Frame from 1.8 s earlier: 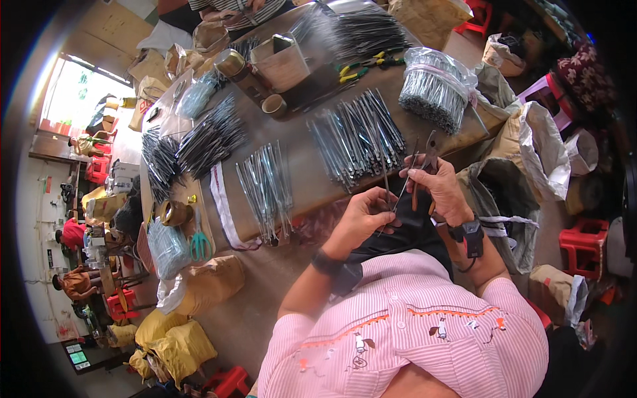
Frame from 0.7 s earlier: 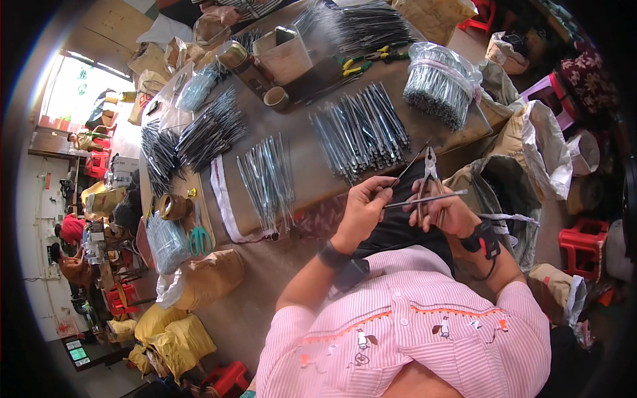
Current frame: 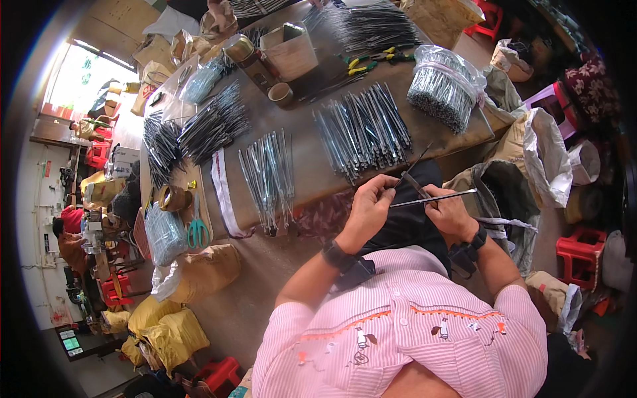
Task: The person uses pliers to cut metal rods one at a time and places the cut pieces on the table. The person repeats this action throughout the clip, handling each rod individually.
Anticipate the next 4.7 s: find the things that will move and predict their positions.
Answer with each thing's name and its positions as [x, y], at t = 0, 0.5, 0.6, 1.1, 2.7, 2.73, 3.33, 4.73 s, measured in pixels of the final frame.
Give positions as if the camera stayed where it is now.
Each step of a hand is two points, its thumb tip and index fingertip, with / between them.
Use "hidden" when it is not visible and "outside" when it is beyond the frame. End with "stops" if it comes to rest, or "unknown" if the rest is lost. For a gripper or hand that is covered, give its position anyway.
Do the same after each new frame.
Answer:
brown-handled pliers: [420, 190] [415, 187] [407, 185] [412, 178] [474, 158] [475, 156] [484, 150] [444, 170]
flat metal rod: [432, 199] [402, 166] [383, 157] hidden hidden hidden hidden hidden
thin metal wire rod: [412, 165] [396, 167] [379, 159] hidden hidden hidden hidden hidden
flat metal rod: hidden hidden hidden hidden [315, 154] [316, 152] [315, 150] [379, 171]
thin metal wire rod: hidden hidden hidden hidden hidden hidden [471, 128] [425, 169]
left hand: [393, 191]/[397, 185] [376, 194]/[374, 184] [359, 191]/[357, 183] [271, 188]/[265, 188] [321, 175]/[320, 174] [321, 175]/[321, 174] [321, 184]/[320, 180] [395, 195]/[391, 187]
right hand: [429, 205]/[424, 196] [421, 201]/[418, 192] [415, 201]/[411, 192] [418, 198]/[409, 192] [475, 155]/[472, 148] [474, 153]/[472, 146] [471, 144]/[471, 140] [422, 174]/[425, 170]

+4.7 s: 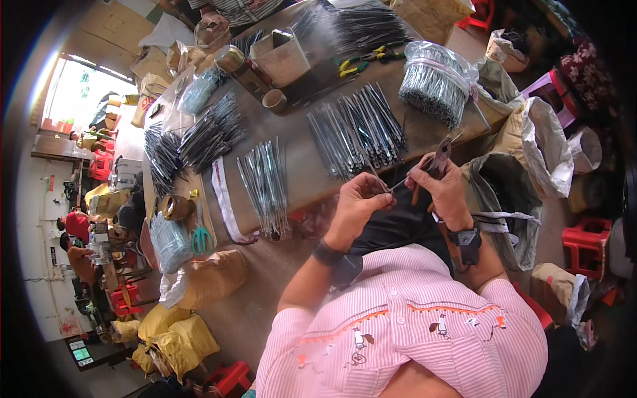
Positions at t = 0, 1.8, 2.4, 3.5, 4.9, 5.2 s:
brown-handled pliers: [437, 167] [423, 190] [419, 192] [408, 176] [471, 126] [483, 134]
flat metal rod: [372, 171] [422, 201] [430, 203] hidden hidden hidden
left hand: [390, 195]/[385, 187] [390, 190]/[395, 181] [391, 192]/[396, 185] [285, 195]/[280, 189] [318, 177]/[318, 172] [315, 189]/[316, 183]
right hand: [415, 172]/[418, 168] [428, 218]/[411, 196] [429, 204]/[423, 195] [414, 196]/[404, 186] [456, 126]/[459, 124] [467, 130]/[471, 129]

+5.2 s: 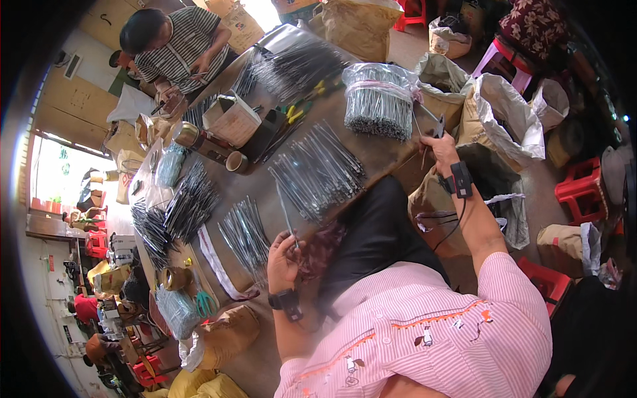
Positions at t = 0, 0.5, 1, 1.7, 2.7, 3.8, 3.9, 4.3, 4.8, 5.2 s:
brown-handled pliers: [438, 133] [424, 126] [402, 174] [371, 193] [367, 195] [371, 213] [372, 213] [377, 211] [369, 204] [375, 198]
flat metal rod: [287, 215] [293, 215] [327, 206] [325, 210] [335, 236] [385, 225] [385, 225] [380, 205] hidden hidden
thin metal wire rod: [417, 123] [416, 119] [385, 189] [362, 194] [357, 208] [355, 191] [355, 193] [355, 193] hidden hidden
left hand: [291, 237]/[290, 231] [300, 242]/[300, 236] [344, 236]/[342, 229] [347, 227]/[344, 222] [350, 225]/[349, 225] [343, 223]/[343, 215] [344, 223]/[344, 215] [345, 222]/[342, 213] [265, 245]/[264, 243] [254, 255]/[250, 256]
right hand: [421, 136]/[425, 133] [420, 115]/[416, 118] [389, 178]/[389, 172] [357, 205]/[357, 197] [353, 208]/[354, 202] [390, 223]/[372, 209] [390, 224]/[375, 212] [388, 221]/[382, 213] [380, 219]/[369, 210] [387, 217]/[373, 208]

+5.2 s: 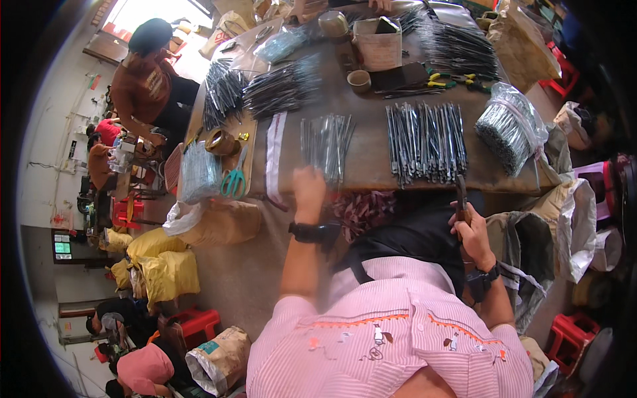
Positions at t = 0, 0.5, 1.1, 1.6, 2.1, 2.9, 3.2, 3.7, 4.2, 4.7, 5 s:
brown-handled pliers: [462, 200] [465, 205] [512, 201] [528, 176] [524, 201] [515, 187] [514, 202] [481, 195] [484, 198] [467, 194] [478, 199]
flat metal rod: hidden hidden [383, 149] [386, 155] [376, 156] [413, 177] [409, 176] [426, 180] [420, 181] stops
thin metal wire rod: hidden hidden hidden hidden [523, 181] [513, 170] [515, 183] [476, 188] [469, 194] [467, 184] [477, 190]
left hand: [319, 169]/[313, 168] [388, 162]/[378, 156] [382, 171]/[381, 167] [380, 181]/[378, 175] [371, 190]/[369, 183] [402, 205]/[402, 196] [401, 209]/[401, 203] [428, 215]/[428, 206] [432, 211]/[429, 202] stops
right hand: [460, 223]/[453, 207] [463, 227]/[456, 209] [508, 207]/[503, 201] [513, 174]/[515, 177] [524, 189]/[520, 185] [516, 173]/[513, 173] [516, 188]/[512, 186] [467, 197]/[470, 188] [461, 196]/[463, 193] [443, 195]/[446, 193] [452, 196]/[456, 194]

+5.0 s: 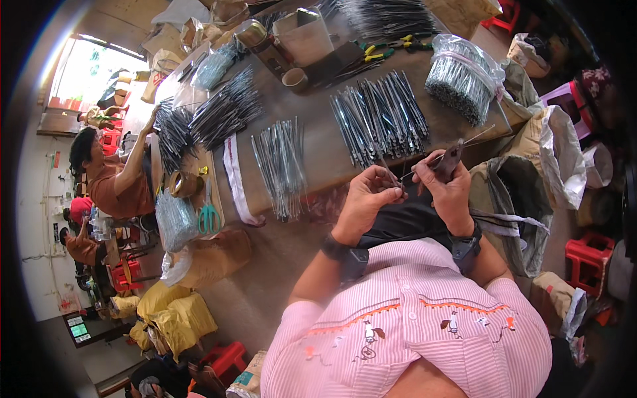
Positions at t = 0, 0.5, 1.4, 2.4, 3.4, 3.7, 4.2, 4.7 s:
brown-handled pliers: [447, 163] [447, 152] [440, 162] [434, 186] [416, 165] [425, 169] [426, 174] [437, 186]
flat metal rod: [382, 162] [356, 152] [385, 203] [446, 213] hidden hidden hidden hidden
thin metal wire rod: [443, 154] [421, 161] [422, 175] [429, 159] hidden hidden hidden hidden
left hand: [399, 190]/[396, 178] [391, 191]/[390, 183] [410, 187]/[406, 186] [406, 187]/[411, 175] [267, 184]/[265, 185] [279, 170]/[264, 164] [299, 167]/[283, 150] [299, 163]/[282, 147]
right hand: [419, 168]/[422, 165] [428, 155]/[429, 144] [423, 169]/[423, 163] [445, 201]/[436, 185] [423, 190]/[413, 181] [430, 193]/[418, 183] [429, 196]/[421, 189] [438, 205]/[429, 197]

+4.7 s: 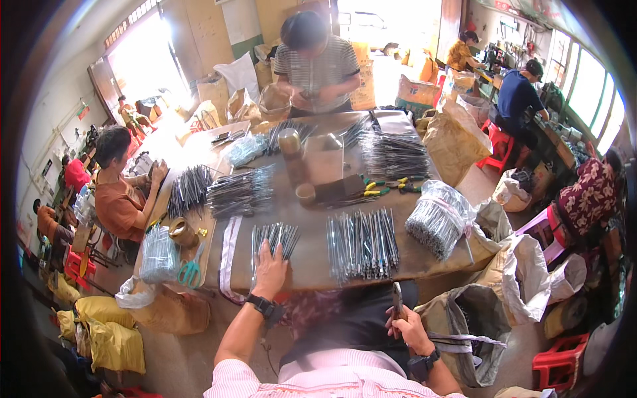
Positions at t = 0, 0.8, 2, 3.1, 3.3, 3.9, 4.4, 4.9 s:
brown-handled pliers: [397, 305] [420, 306] [463, 252] [444, 279] [416, 289] [408, 289] [403, 290] [399, 292]
flat metal rod: hidden hidden [333, 262] [351, 282] [358, 284] [350, 282] [368, 286] [355, 312]
thin metal wire rod: hidden hidden hidden [443, 263] [399, 292] [389, 291] [376, 308] [382, 296]
left hand: [286, 262]/[278, 244] [315, 265]/[316, 265] [328, 281]/[330, 274] [349, 309]/[350, 303] [365, 310]/[363, 304] [363, 309]/[362, 303] [368, 320]/[374, 310] [369, 307]/[367, 305]
right hand: [395, 321]/[389, 314] [417, 318]/[410, 310] [449, 257]/[451, 256] [436, 274]/[436, 272] [403, 290]/[406, 285] [390, 292]/[395, 284] [386, 293]/[387, 286] [385, 295]/[383, 293]

